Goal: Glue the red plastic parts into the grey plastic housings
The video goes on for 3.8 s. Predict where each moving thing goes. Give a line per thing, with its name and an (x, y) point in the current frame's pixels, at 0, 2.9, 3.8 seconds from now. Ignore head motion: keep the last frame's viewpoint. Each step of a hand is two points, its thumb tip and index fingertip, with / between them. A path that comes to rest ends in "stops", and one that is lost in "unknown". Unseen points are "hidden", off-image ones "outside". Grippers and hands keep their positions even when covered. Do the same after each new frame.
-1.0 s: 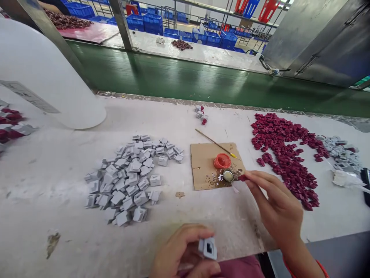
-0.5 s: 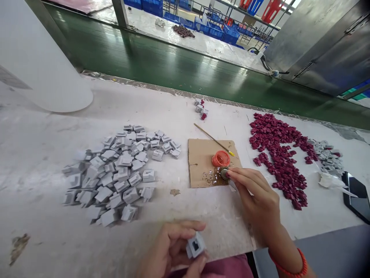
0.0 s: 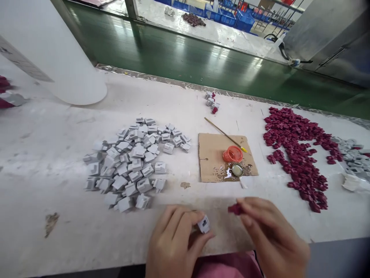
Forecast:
grey plastic housing: (203, 224) (196, 96) (196, 96)
red plastic part: (235, 208) (200, 92) (200, 92)
grey plastic housing: hidden (212, 241) (210, 226)
red plastic part: hidden (244, 173) (218, 226)
left hand: (206, 226)/(202, 222) (220, 248)/(221, 227) (210, 229)/(212, 223)
right hand: (243, 214)/(239, 208) (252, 177)/(245, 171) (229, 235)/(224, 232)

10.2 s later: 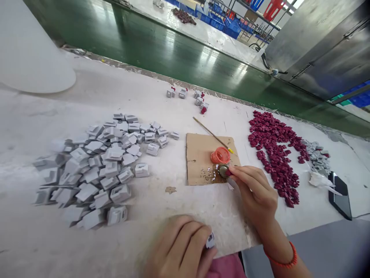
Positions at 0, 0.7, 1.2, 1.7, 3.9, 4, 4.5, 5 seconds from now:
grey plastic housing: (210, 240) (205, 229) (204, 225) (202, 221) hidden hidden hidden hidden
red plastic part: (228, 173) (237, 183) (211, 227) (204, 225) hidden hidden hidden hidden
grey plastic housing: (142, 170) (142, 170) (142, 170) (142, 170) hidden (199, 236) (202, 227) (202, 216)
red plastic part: hidden hidden hidden hidden (238, 174) (232, 172) (234, 173) (211, 216)
left hand: (209, 242)/(210, 231) (203, 231)/(203, 221) (203, 228)/(202, 219) (204, 227)/(202, 220) unknown
right hand: (235, 176)/(228, 171) (239, 191)/(241, 182) (218, 231)/(215, 229) (214, 232)/(203, 228) (246, 182)/(242, 174) (242, 177)/(234, 170) (241, 181)/(237, 172) (226, 221)/(217, 216)

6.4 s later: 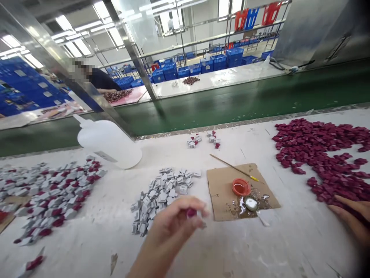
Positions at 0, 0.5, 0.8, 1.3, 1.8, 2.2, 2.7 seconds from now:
grey plastic housing: (195, 215) (196, 142) hidden hidden hidden hidden hidden
red plastic part: (190, 212) (201, 143) hidden hidden hidden hidden hidden
grey plastic housing: hidden hidden hidden (194, 188) (220, 251) (227, 264) (226, 272)
red plastic part: hidden hidden hidden (313, 262) (303, 251) (276, 224) (250, 205)
left hand: (201, 213)/(206, 208) (202, 145)/(201, 141) (193, 184)/(191, 182) (192, 190)/(196, 187) (225, 262)/(227, 248) (227, 269)/(229, 254) outside/(232, 265)

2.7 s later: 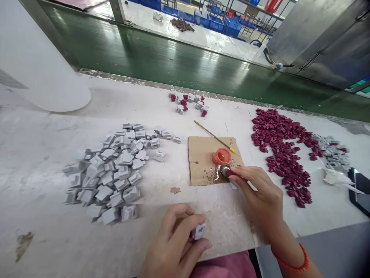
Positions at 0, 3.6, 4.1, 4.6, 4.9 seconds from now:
grey plastic housing: hidden hidden hidden (204, 232) (197, 224)
red plastic part: hidden (250, 196) (244, 178) (228, 171) (231, 186)
right hand: (234, 175)/(230, 170) (254, 197)/(250, 185) (247, 185)/(248, 176) (237, 174)/(229, 171) (236, 191)/(234, 185)

